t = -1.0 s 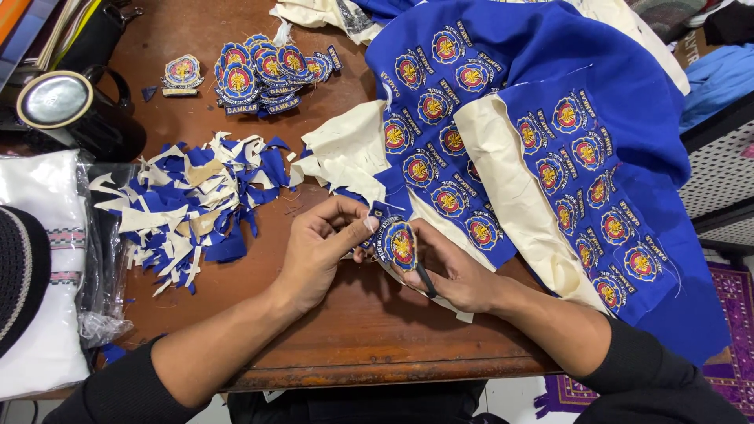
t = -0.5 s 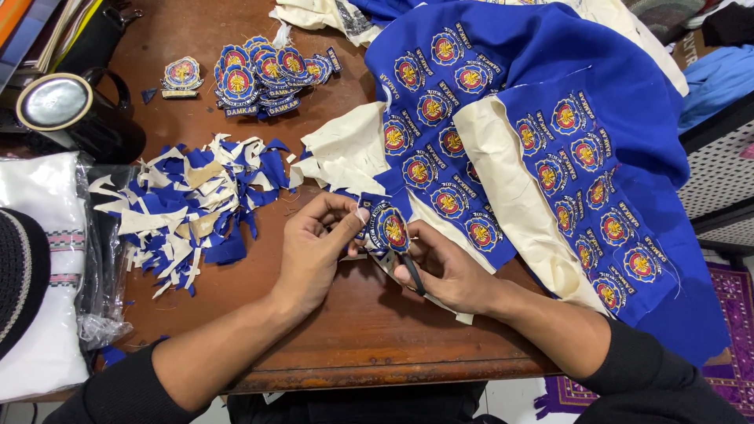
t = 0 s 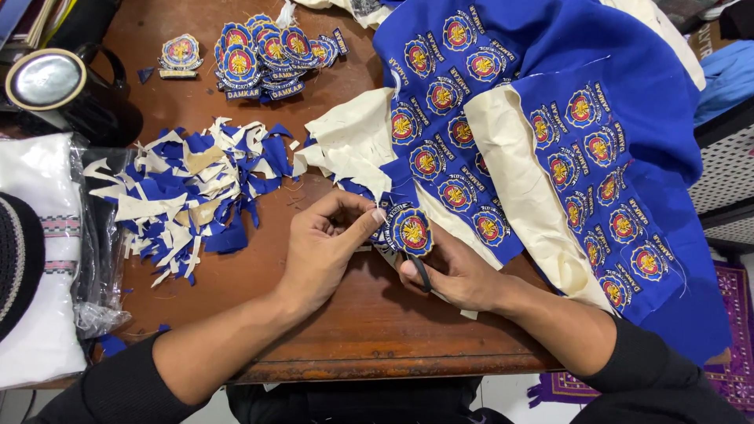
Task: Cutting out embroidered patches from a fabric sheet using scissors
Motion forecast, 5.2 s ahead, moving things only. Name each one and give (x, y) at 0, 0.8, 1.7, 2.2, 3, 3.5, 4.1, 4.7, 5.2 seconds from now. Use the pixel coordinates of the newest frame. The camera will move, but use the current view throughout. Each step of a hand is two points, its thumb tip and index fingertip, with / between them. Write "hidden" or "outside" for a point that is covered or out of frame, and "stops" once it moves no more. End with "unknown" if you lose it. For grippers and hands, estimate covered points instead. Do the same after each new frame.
embroidered emblem patch: (405, 230) (374, 221) (372, 238) (368, 238) (370, 228) (372, 235) stops
black-handled scissors: (415, 264) (398, 245) (403, 241) (403, 245) (404, 244) (406, 243) (412, 248) stops
left hand: (382, 213)/(376, 210) (362, 200)/(358, 206) (370, 206)/(368, 200) (376, 218)/(375, 212) (374, 215)/(373, 210) (380, 221)/(382, 221) stops
right hand: (403, 265)/(392, 249) (391, 278)/(392, 241) (401, 267)/(401, 235) (398, 267)/(399, 233) (402, 261)/(402, 229) (402, 262)/(403, 232) (417, 268)/(402, 251) (406, 272)/(399, 246) (411, 272)/(400, 246)

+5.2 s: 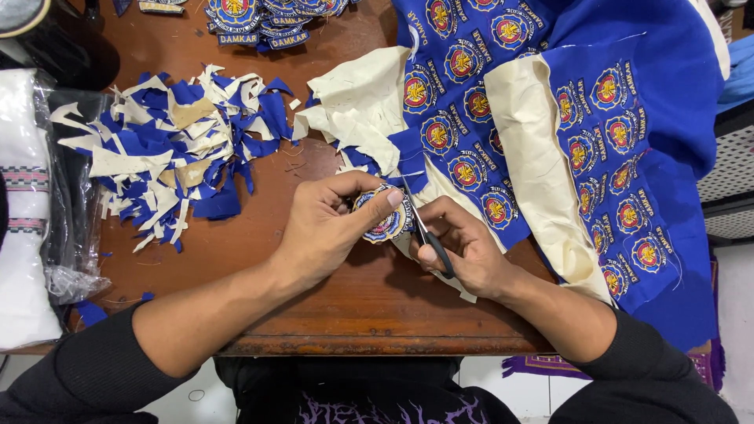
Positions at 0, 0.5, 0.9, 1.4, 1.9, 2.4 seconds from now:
left hand: (398, 196)/(396, 198) (393, 195)/(395, 195) (392, 197)/(393, 197) (392, 197)/(393, 197) (394, 200)/(398, 202) (399, 202)/(398, 213)

